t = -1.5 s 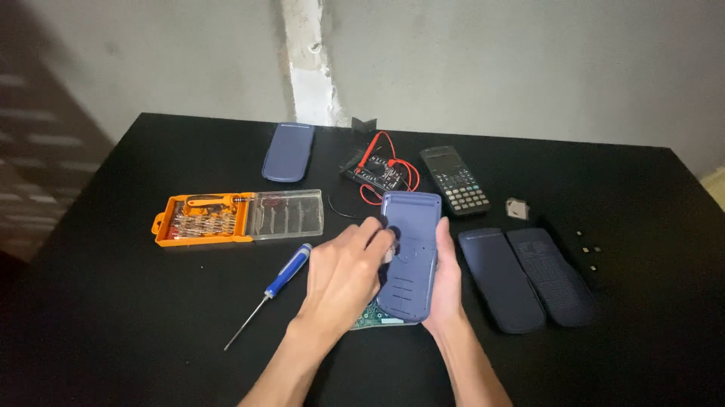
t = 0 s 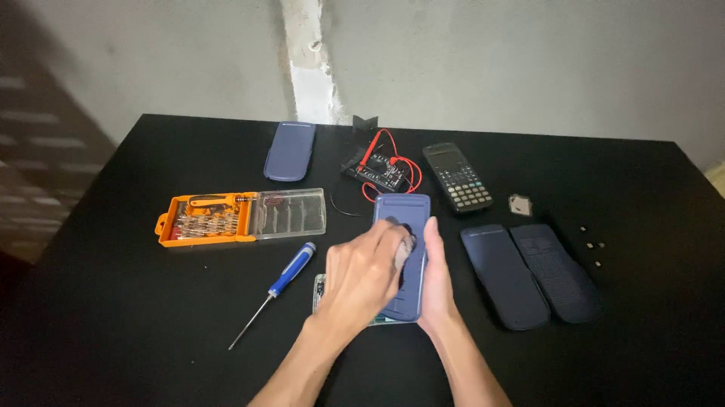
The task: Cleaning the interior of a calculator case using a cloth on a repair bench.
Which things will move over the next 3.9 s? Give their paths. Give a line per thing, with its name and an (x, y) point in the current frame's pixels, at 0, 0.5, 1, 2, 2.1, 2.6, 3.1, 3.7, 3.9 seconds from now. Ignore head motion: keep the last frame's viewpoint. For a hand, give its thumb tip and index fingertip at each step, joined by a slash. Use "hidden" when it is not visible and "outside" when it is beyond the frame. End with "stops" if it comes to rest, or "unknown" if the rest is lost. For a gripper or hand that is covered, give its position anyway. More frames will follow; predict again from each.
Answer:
blue calculator back case: (401, 257) (414, 252) (410, 255) (423, 246) (416, 252) (411, 249) (414, 251) (430, 251) (425, 251)
small grey cloth: (402, 249) (406, 272) (387, 248) (435, 291) (431, 283) (428, 263) (438, 266) (426, 292) (417, 280)
left hand: (390, 247)/(405, 243) (396, 271)/(406, 266) (381, 254)/(388, 246) (425, 305)/(421, 300) (424, 300)/(420, 290) (415, 289)/(417, 274) (424, 299)/(425, 288) (398, 312)/(406, 300) (392, 296)/(400, 279)
right hand: (429, 216)/(393, 220) (454, 218)/(389, 226) (444, 222)/(395, 219) (469, 218)/(399, 228) (459, 220)/(391, 234) (452, 218)/(390, 231) (453, 225)/(389, 229) (471, 223)/(404, 227) (465, 222)/(410, 219)

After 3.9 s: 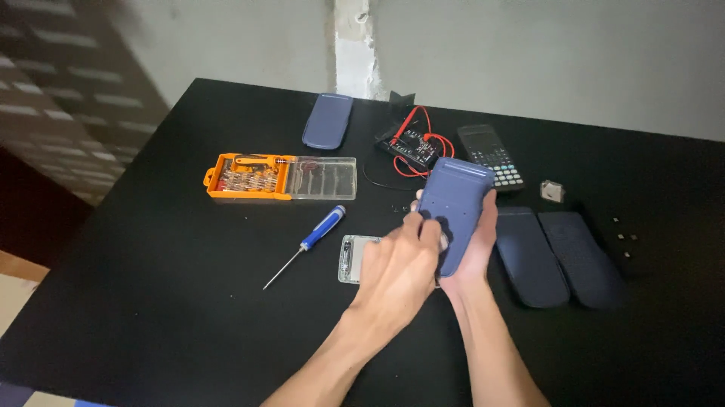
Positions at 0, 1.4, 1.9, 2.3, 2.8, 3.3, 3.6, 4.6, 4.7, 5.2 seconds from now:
blue calculator back case: (452, 217) (443, 217) (434, 225) (431, 228) (453, 220) (462, 203) (452, 199) (421, 244) (416, 248) (455, 225)
small grey cloth: (442, 242) hidden (377, 229) (463, 206) (437, 276) (411, 240) (410, 236) (377, 185) (403, 189) (479, 262)
left hand: (416, 254)/(426, 239) (63, 294)/(47, 278) (393, 242)/(397, 217) (448, 215)/(462, 195) (431, 289)/(428, 281) (455, 258)/(412, 203) (452, 252)/(442, 232) (380, 205)/(391, 171) (395, 205)/(396, 168) (448, 285)/(476, 273)
right hand: (494, 192)/(441, 186) (490, 183)/(433, 178) (478, 188)/(422, 183) (470, 194)/(426, 190) (500, 192)/(436, 179) (516, 193)/(445, 180) (507, 199)/(445, 177) (481, 197)/(403, 210) (471, 199)/(405, 197) (513, 195)/(438, 195)

